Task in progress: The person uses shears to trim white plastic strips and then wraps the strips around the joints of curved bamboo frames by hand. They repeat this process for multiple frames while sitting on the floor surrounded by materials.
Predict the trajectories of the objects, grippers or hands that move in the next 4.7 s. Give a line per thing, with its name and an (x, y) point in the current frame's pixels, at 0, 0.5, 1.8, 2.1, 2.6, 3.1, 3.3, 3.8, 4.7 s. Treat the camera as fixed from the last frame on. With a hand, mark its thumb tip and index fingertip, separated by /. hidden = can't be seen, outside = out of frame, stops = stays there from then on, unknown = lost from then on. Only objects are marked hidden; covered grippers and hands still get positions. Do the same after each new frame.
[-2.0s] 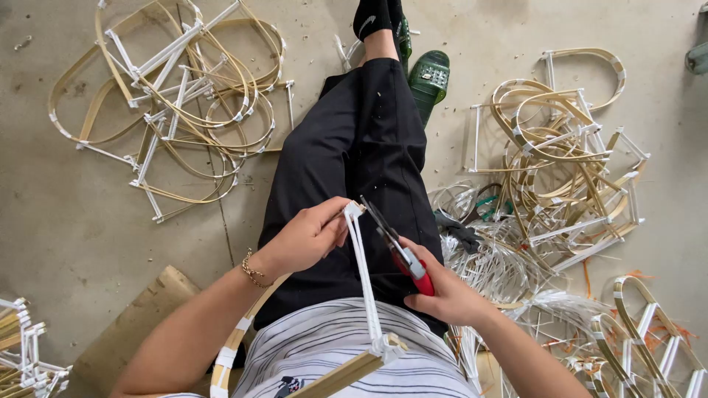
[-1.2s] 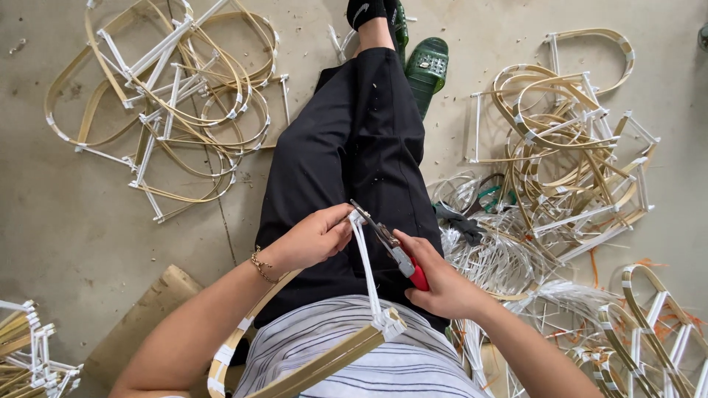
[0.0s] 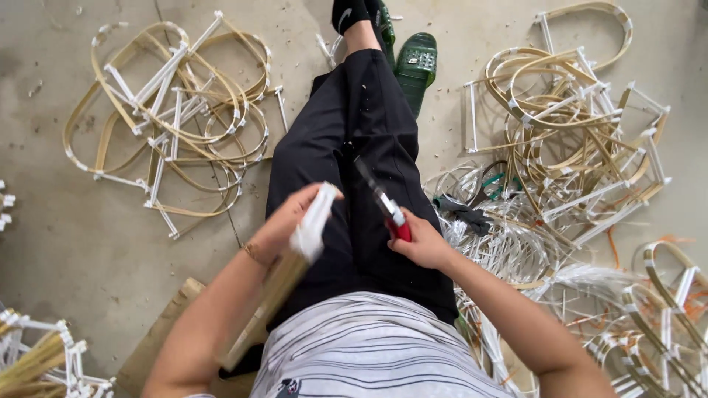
red-handled pruning shears: (387, 207) (395, 175) (365, 260) stops
curved bamboo frame with white crossbar: (282, 271) (321, 260) (214, 122) (214, 122) (214, 122) hidden hidden hidden hidden
curved bamboo frame with white crossbar: hidden hidden hidden (556, 179) (546, 187) (428, 153) (384, 147) (351, 170) (378, 167)
dark work glove with green cuff: (462, 216) (462, 216) (462, 216) (462, 216) (462, 216) (462, 216) (462, 216) (458, 211) (449, 203)
left hand: (331, 209)/(339, 197) (284, 203)/(309, 196) (153, 171)/(142, 162) (234, 191)/(236, 191) (281, 187)/(282, 185) (371, 205)/(380, 214) (280, 176)/(299, 207) (326, 194)/(331, 175) (342, 215)/(346, 193)
right hand: (391, 245)/(390, 225) (373, 218)/(370, 191) (395, 224)/(404, 193) (507, 196)/(514, 194) (506, 212)/(512, 212) (482, 216)/(522, 196) (498, 179)/(526, 133) (405, 236)/(403, 207) (456, 193)/(456, 188)

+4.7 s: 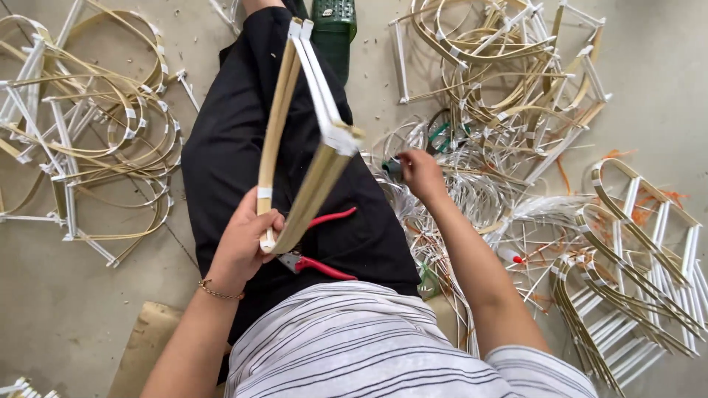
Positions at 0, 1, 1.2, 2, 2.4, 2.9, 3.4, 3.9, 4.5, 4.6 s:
curved bamboo frame with white crossbar: (304, 149) (317, 141) (333, 146) (337, 142) (322, 134) (336, 160) (353, 159) (354, 165) (351, 174) (355, 165)
dark work glove with green cuff: (395, 169) (461, 170) (365, 205) (312, 164) (294, 179) (346, 99) (311, 179) (334, 177) (331, 163) (364, 104)
left hand: (275, 210)/(276, 185) (300, 211)/(312, 174) (308, 211)/(314, 167) (296, 211)/(303, 173) (288, 212)/(297, 174) (293, 233)/(303, 193) (294, 213)/(292, 175) (217, 210)/(262, 176) (306, 229)/(316, 195) (305, 235)/(314, 205)
right hand: (402, 157)/(402, 151) (494, 136)/(466, 139) (354, 168)/(355, 138) (298, 175)/(317, 125) (290, 185)/(294, 152) (345, 107)/(367, 58) (310, 172)/(307, 173) (325, 168)/(320, 169) (322, 151)/(338, 119) (354, 108)/(366, 87)

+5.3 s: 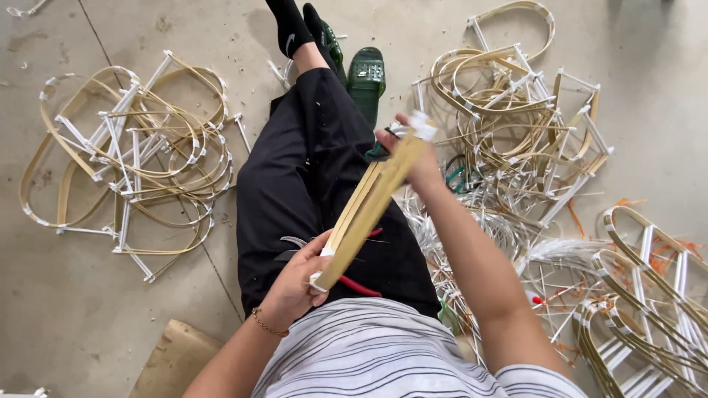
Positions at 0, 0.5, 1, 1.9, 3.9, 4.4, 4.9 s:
curved bamboo frame with white crossbar: (371, 205) (351, 194) (334, 243) (231, 205) hidden hidden hidden
dark work glove with green cuff: (384, 144) (346, 189) (354, 241) (451, 190) (475, 272) stops
small glue bottle with red cap: (533, 298) (533, 298) (533, 298) (533, 298) (510, 331) (521, 325) (543, 318)
left hand: (328, 259)/(341, 236) (333, 241)/(342, 220) (337, 244)/(348, 226) (285, 243)/(297, 219) unknown
right hand: (369, 150)/(379, 160) (354, 193)/(360, 185) (346, 220)/(343, 193) (439, 193)/(445, 182) (506, 318)/(496, 330) (511, 316)/(524, 329) (478, 252)/(480, 249)

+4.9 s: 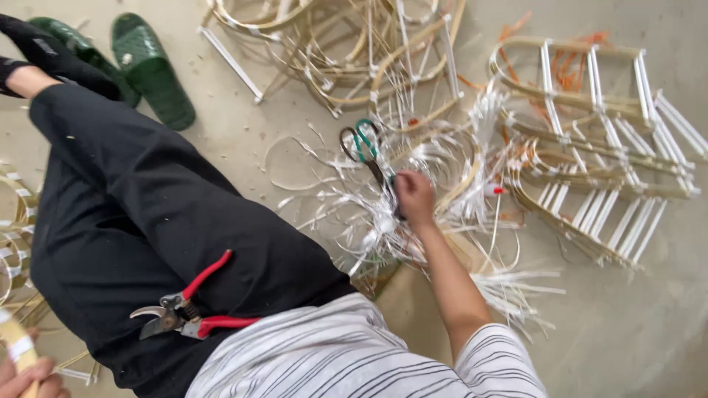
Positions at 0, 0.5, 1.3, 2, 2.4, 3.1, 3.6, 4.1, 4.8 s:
red-handled pruning shears: (186, 312) (186, 312) (186, 312) (186, 312) (186, 312) (190, 351) (212, 308) outside (165, 379)
curved bamboo frame with white crossbar: hidden (37, 385) (56, 275) (86, 385) outside outside outside outside outside
green and black scissors: (364, 148) (356, 148) (224, 320) stops
right hand: (404, 177)/(405, 172) (357, 141)/(368, 134) outside/(98, 330) (134, 303)/(131, 286) (138, 343)/(126, 318) (226, 357)/(184, 307) (242, 306)/(245, 283) (252, 388)/(183, 348) (269, 334)/(238, 311)

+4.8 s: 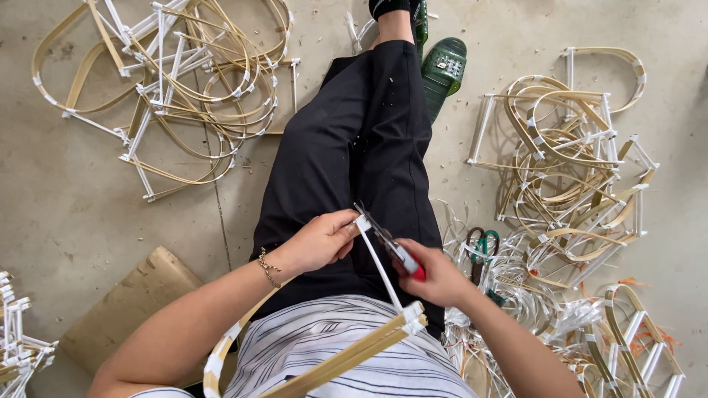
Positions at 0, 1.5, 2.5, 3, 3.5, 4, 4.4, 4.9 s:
red-handled pruning shears: (393, 245) (373, 246) (373, 246) (373, 246) (413, 234) (414, 246) (412, 243) (410, 228)
curved bamboo frame with white crossbar: (321, 326) (315, 231) (296, 271) (312, 225) (283, 285) (302, 308) (303, 302) (297, 283)
left hand: (360, 226)/(371, 231) (363, 206)/(368, 191) (368, 279)/(362, 269) (346, 190)/(350, 171) (331, 176)/(347, 164) (354, 214)/(371, 212) (358, 217)/(372, 219) (350, 211)/(360, 215)
right hand: (405, 282)/(393, 247) (411, 205)/(398, 225) (377, 270)/(388, 285) (384, 272)/(399, 213) (413, 265)/(404, 246) (412, 295)/(402, 230) (416, 290)/(404, 231) (405, 264)/(407, 240)

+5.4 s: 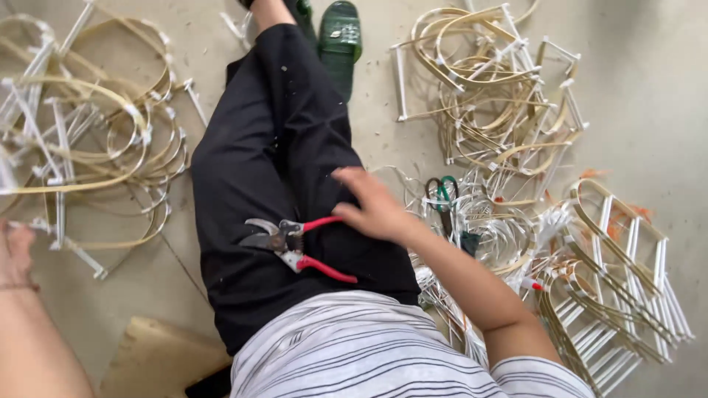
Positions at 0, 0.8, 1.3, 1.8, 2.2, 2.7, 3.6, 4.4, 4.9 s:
curved bamboo frame with white crossbar: (66, 144) (72, 190) stops
curved bamboo frame with white crossbar: hidden (496, 62) (261, 161) (275, 172) (270, 199) (302, 196) (258, 229) (244, 216) (255, 300)
left hand: (0, 203)/(13, 203) (220, 204)/(231, 203) (184, 185)/(205, 203) (185, 201)/(210, 213) (184, 186)/(152, 165) (237, 271)/(222, 225) (187, 247)/(175, 208) (128, 207)/(172, 196) (272, 279)/(273, 285)
right hand: (341, 213)/(341, 174) (459, 109)/(464, 113) (314, 219)/(310, 186) (338, 194)/(323, 169) (331, 211)/(328, 176) (354, 181)/(346, 151) (347, 269)/(342, 204) (335, 225)/(329, 184) (298, 270)/(311, 284)

